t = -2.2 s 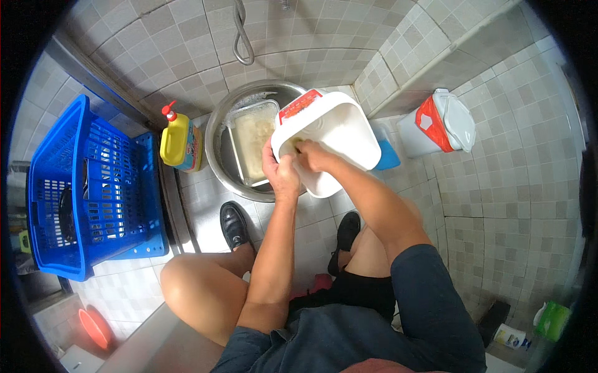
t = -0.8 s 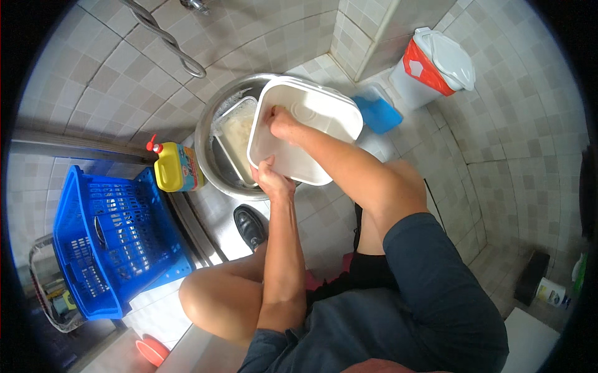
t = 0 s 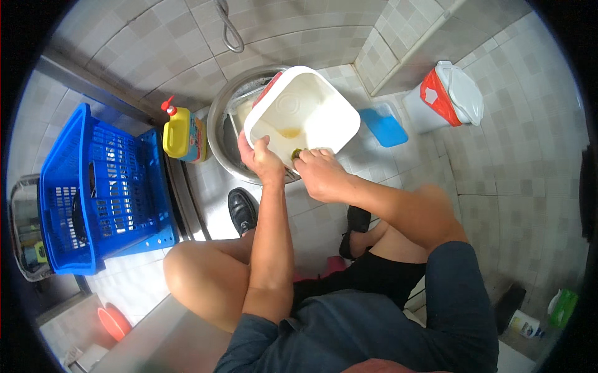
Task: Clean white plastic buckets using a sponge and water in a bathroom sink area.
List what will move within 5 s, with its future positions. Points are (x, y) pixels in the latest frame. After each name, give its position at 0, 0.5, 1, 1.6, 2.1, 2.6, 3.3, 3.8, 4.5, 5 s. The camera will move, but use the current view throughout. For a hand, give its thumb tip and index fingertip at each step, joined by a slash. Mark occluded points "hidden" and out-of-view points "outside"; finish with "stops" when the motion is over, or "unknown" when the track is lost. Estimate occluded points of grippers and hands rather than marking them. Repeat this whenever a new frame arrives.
white plastic bucket with red label: (301, 117) (296, 129) (297, 138) (314, 137) (318, 139) (318, 136) (314, 150) (320, 152) (290, 136) (290, 138)
yellow scrubbing sponge: (297, 154) (330, 135) (329, 147) (318, 127) (294, 108) (284, 163) (323, 112) (321, 124) (322, 155) (327, 123)
left hand: (263, 138)/(253, 124) (258, 128)/(248, 114) (261, 132)/(252, 112) (279, 127)/(270, 106) (282, 134)/(277, 112) (284, 137)/(276, 115) (277, 136)/(266, 117) (291, 145)/(283, 122) (257, 135)/(241, 119) (257, 136)/(244, 120)
right hand: (310, 177)/(303, 168) (342, 154)/(336, 142) (340, 171)/(343, 164) (322, 150)/(322, 142) (296, 122)/(294, 108) (284, 159)/(281, 164) (326, 137)/(327, 122) (320, 150)/(322, 144) (336, 161)/(329, 155) (337, 141)/(329, 130)

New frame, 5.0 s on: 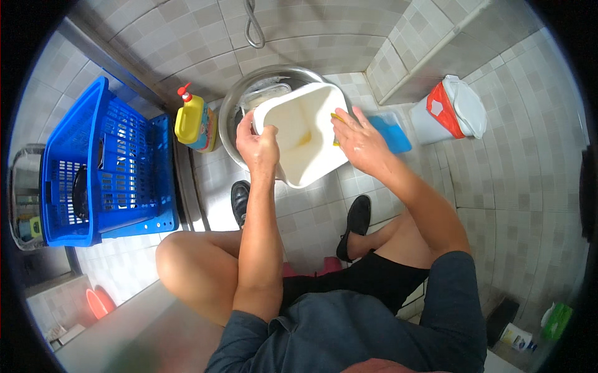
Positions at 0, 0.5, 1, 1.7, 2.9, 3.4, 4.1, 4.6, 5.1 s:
white plastic bucket with red label: (301, 132) (280, 113) (293, 104) (309, 102) (332, 114) (337, 120) (346, 128) (369, 128) (352, 138)
yellow scrubbing sponge: (337, 122) (342, 136) (355, 115) (380, 105) (317, 105) (319, 83) (326, 92) (330, 117) (332, 136)
left hand: (270, 127)/(258, 111) (243, 128)/(233, 121) (259, 129)/(263, 120) (273, 126)/(285, 117) (297, 130)/(286, 120) (300, 137)/(289, 122) (309, 144)/(293, 128) (329, 146)/(314, 120) (313, 147)/(300, 125)
right hand: (346, 140)/(339, 128) (353, 130)/(347, 129) (361, 107)/(356, 109) (383, 94)/(379, 94) (323, 96)/(319, 91) (329, 74)/(319, 71) (332, 74)/(318, 75) (314, 105)/(308, 105) (322, 150)/(325, 146)

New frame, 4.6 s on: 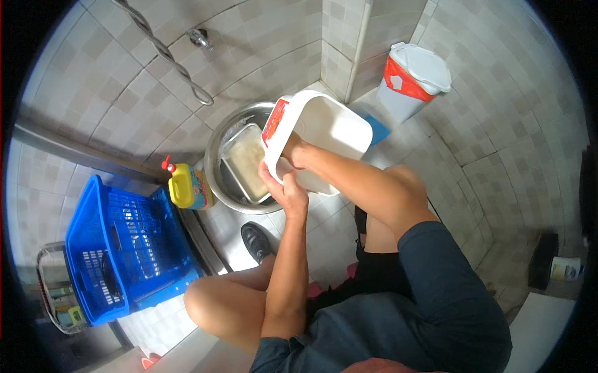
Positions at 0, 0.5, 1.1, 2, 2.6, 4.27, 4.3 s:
white plastic bucket with red label: (316, 140) (307, 156) (301, 160) (278, 167) (271, 170) (248, 113) (248, 114)
yellow scrubbing sponge: (284, 145) (298, 159) (307, 149) (309, 172) (300, 152) (232, 53) (228, 54)
left hand: (288, 173)/(267, 157) (276, 180)/(258, 165) (276, 177)/(260, 161) (266, 175)/(248, 161) (258, 176)/(240, 165) (212, 119)/(219, 127) (214, 116)/(220, 125)
right hand: (265, 141)/(261, 144) (293, 175)/(297, 170) (317, 167)/(318, 160) (318, 166)/(317, 161) (308, 154)/(309, 153) (218, 43)/(228, 38) (211, 43)/(221, 37)

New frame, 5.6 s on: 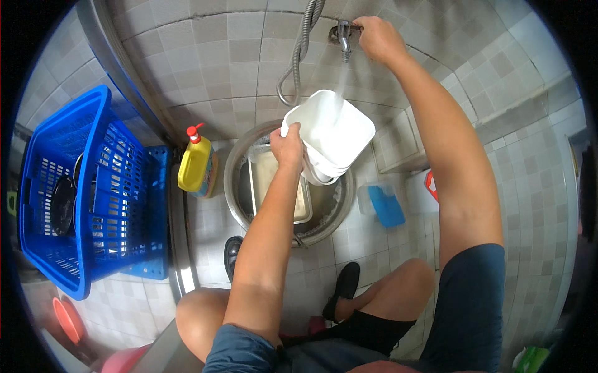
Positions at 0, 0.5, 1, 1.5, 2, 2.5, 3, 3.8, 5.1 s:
white plastic bucket with red label: (328, 136) (325, 137) (330, 151) (364, 178) (353, 204) (410, 209) (410, 315) (424, 333) (395, 172)
yellow scrubbing sponge: hidden hidden (376, 125) (396, 221) (386, 243) (438, 245) hidden hidden (431, 252)
left hand: (293, 124)/(284, 129) (293, 125)/(283, 131) (300, 128)/(286, 128) (341, 144)/(329, 146) (315, 151)/(318, 162) (354, 175)/(354, 181) (338, 187)/(337, 188) (346, 198)/(343, 199) (348, 177)/(339, 158)
right hand: (366, 32)/(353, 25) (357, 37)/(357, 36) (374, 98)/(371, 106) (394, 199)/(383, 202) (392, 211)/(382, 215) (444, 223)/(446, 220) (420, 301)/(420, 300) (425, 321)/(425, 320) (424, 233)/(425, 233)

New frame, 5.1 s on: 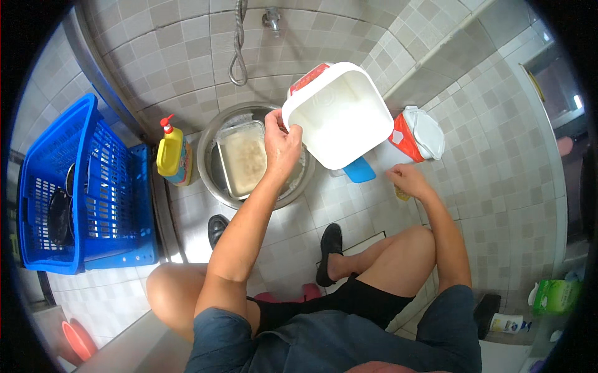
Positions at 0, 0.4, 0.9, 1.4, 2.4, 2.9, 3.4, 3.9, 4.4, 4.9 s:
white plastic bucket with red label: (337, 114) (341, 114) (342, 113) (331, 119) (290, 93) (269, 103) (275, 105) (279, 129) (290, 125) (307, 135)
yellow scrubbing sponge: (402, 192) (400, 192) (397, 194) (388, 190) (315, 158) (316, 162) (318, 166) (319, 170) (316, 169) (297, 144)
left hand: (295, 126)/(286, 113) (297, 125)/(288, 112) (295, 123)/(287, 110) (283, 124)/(281, 120) (238, 91)/(229, 89) (230, 98)/(224, 99) (231, 106)/(224, 105) (242, 114)/(236, 114) (258, 116)/(247, 110) (281, 124)/(270, 114)
right hand: (389, 173)/(392, 175) (390, 180)/(391, 176) (390, 181)/(389, 177) (387, 185)/(379, 174) (313, 142)/(315, 151) (297, 160)/(295, 154) (292, 165)/(289, 160) (316, 170)/(314, 167) (319, 161)/(316, 164) (309, 152)/(308, 149)

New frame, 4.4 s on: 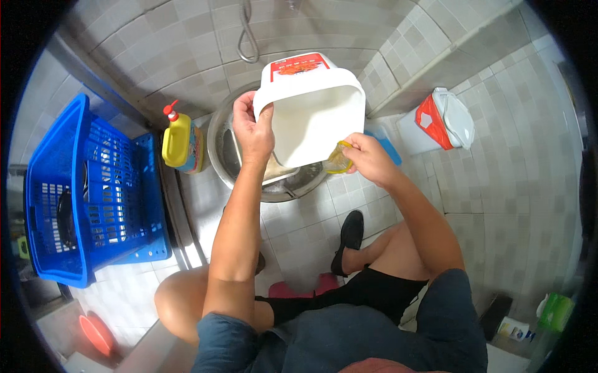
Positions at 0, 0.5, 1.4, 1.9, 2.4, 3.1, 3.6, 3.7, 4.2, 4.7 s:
white plastic bucket with red label: (309, 110) (330, 123) (345, 131) (332, 128) (332, 124) (319, 133) (341, 143) (337, 143) (311, 144) (299, 121)
yellow scrubbing sponge: (339, 159) (318, 128) (308, 132) (295, 140) (329, 128) (316, 155) (300, 140) (300, 145) (303, 169) (355, 128)
left hand: (271, 100)/(259, 94) (299, 109)/(285, 97) (316, 126)/(299, 108) (304, 126)/(290, 109) (302, 118)/(284, 105) (283, 120)/(272, 111) (303, 117)/(294, 110) (299, 117)/(290, 112) (279, 115)/(270, 116) (265, 98)/(256, 100)
right hand: (343, 150)/(340, 153) (332, 137)/(330, 134) (303, 150)/(303, 144) (298, 155)/(300, 148) (314, 147)/(326, 133) (305, 181)/(313, 179) (300, 158)/(302, 155) (304, 160)/(303, 158) (317, 181)/(314, 182) (367, 125)/(361, 122)

